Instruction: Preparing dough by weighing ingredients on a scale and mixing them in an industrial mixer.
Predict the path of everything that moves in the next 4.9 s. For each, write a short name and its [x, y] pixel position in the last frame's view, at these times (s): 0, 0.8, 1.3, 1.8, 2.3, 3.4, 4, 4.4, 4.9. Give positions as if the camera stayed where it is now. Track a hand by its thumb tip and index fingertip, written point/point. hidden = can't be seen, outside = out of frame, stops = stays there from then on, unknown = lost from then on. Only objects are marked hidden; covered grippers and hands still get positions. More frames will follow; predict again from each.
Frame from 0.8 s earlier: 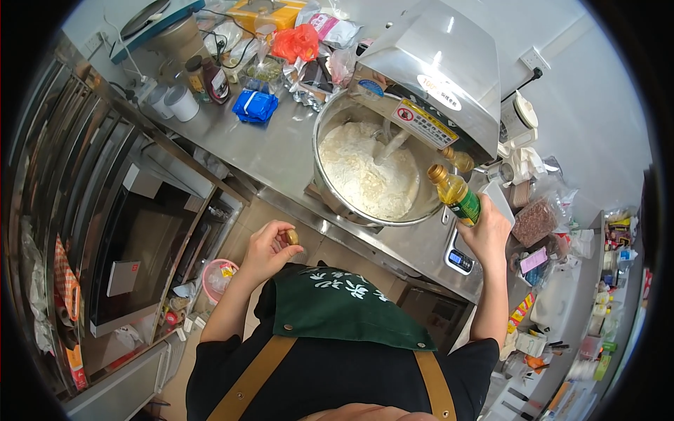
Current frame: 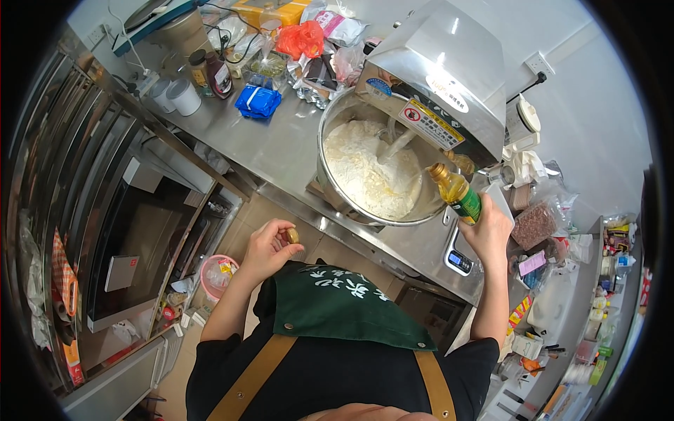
oil bottle with green label: [457, 194] [453, 187] [423, 221] [369, 247] [276, 204] [223, 93] [218, 89] stops
gold bottle cap: [292, 236] [392, 164] [421, 219] [380, 276] [249, 192] [210, 71] stops
mixer wire safety guard: hidden hidden hidden hidden hidden hidden [479, 72] outside [401, 128]
left hand: [300, 247]/[291, 227] [392, 182]/[395, 155] [415, 224]/[407, 203] [363, 271]/[372, 244] [252, 206]/[256, 183] [204, 95]/[197, 75] [255, 275]/[250, 269] [281, 268]/[277, 262] [256, 286]/[253, 281]
right hand: [467, 219]/[479, 199] [447, 217]/[463, 196] [428, 245]/[446, 226] [377, 273]/[383, 245] [283, 231]/[278, 198] [474, 196]/[473, 191] [501, 56]/[490, 58] [549, 63]/[545, 54] [483, 176]/[485, 177]

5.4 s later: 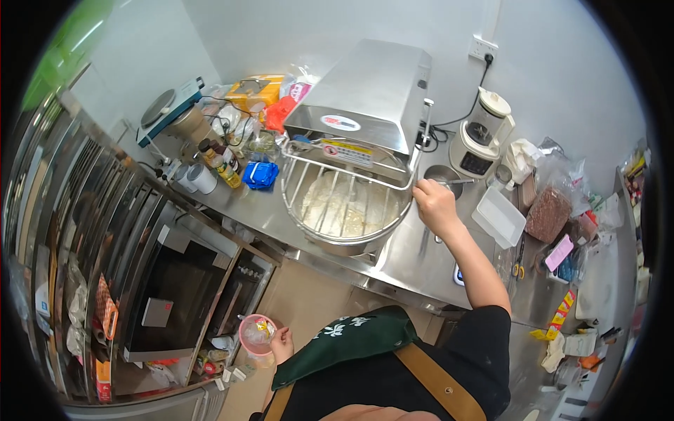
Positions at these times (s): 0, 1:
mixer wire safety guard: [345, 195] [319, 213]
right hand: [421, 198]/[418, 193] [406, 162]/[413, 144]

